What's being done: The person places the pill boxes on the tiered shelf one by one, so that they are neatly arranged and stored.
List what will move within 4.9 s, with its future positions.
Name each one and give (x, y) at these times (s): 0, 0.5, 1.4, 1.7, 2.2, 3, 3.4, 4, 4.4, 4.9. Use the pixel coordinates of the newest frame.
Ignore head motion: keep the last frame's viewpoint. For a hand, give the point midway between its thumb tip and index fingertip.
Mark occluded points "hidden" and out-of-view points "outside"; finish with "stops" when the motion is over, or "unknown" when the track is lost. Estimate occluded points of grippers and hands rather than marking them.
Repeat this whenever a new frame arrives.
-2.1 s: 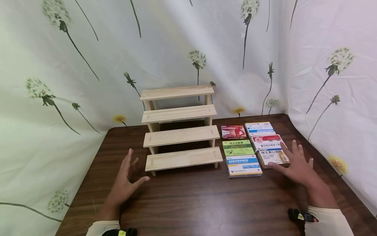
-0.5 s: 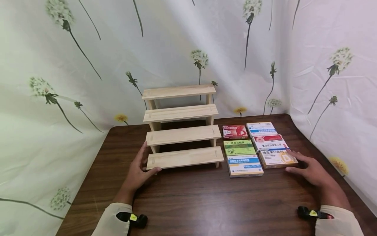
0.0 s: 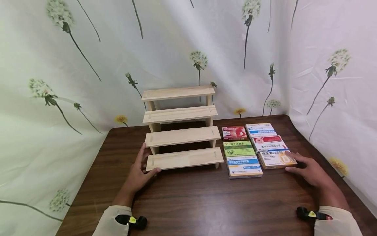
white and orange pill box: (277, 159) (278, 160) (279, 160) (280, 160) (281, 159) (279, 149) (273, 138) (262, 123) (255, 115) (245, 107)
right hand: (278, 159) (280, 160) (281, 160) (283, 160) (284, 159) (282, 149) (275, 138) (264, 123) (256, 115) (246, 108)

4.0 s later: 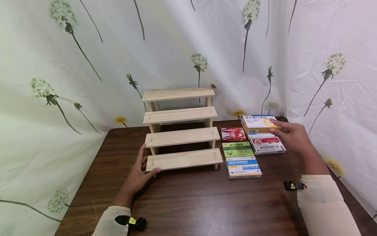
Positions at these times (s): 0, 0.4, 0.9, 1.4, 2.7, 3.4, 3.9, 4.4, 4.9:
white and orange pill box: (260, 124) (254, 116) (244, 108) (233, 100) (190, 88) (171, 90) (164, 91) stops
right hand: (262, 124) (255, 117) (245, 109) (234, 101) (191, 88) (171, 89) (164, 89) stops

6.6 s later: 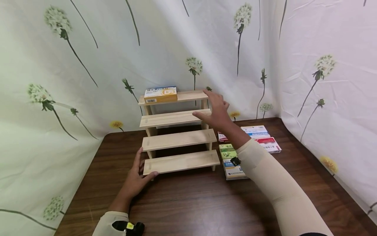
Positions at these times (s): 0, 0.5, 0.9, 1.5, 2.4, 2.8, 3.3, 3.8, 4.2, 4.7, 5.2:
right hand: (190, 101) (205, 110) (218, 115) (240, 123) (254, 135) (259, 138) (261, 141) (262, 146) stops

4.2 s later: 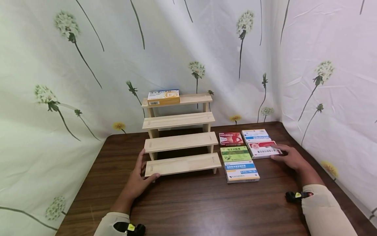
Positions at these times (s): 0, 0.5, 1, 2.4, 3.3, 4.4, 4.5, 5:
white and red pill box: (265, 149) (264, 149) (265, 149) (268, 149) (269, 138) (261, 125) (260, 123) (256, 118)
right hand: (263, 151) (263, 150) (263, 151) (267, 147) (268, 137) (259, 125) (258, 124) (254, 117)

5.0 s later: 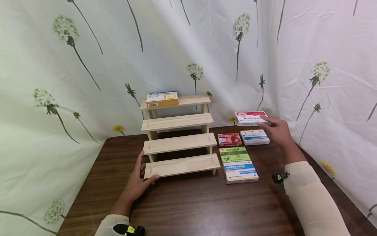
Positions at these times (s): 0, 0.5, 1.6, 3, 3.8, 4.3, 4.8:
white and red pill box: (252, 118) (248, 112) (236, 102) (203, 98) (196, 97) stops
right hand: (252, 118) (247, 112) (236, 103) (203, 99) (196, 97) stops

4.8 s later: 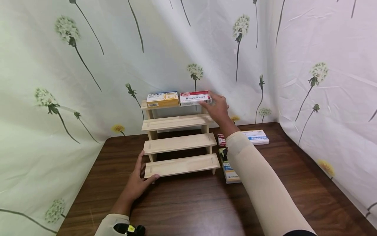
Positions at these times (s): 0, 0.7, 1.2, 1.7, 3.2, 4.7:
right hand: (197, 96) (209, 98) (220, 102) (231, 112) (252, 132) (252, 139)

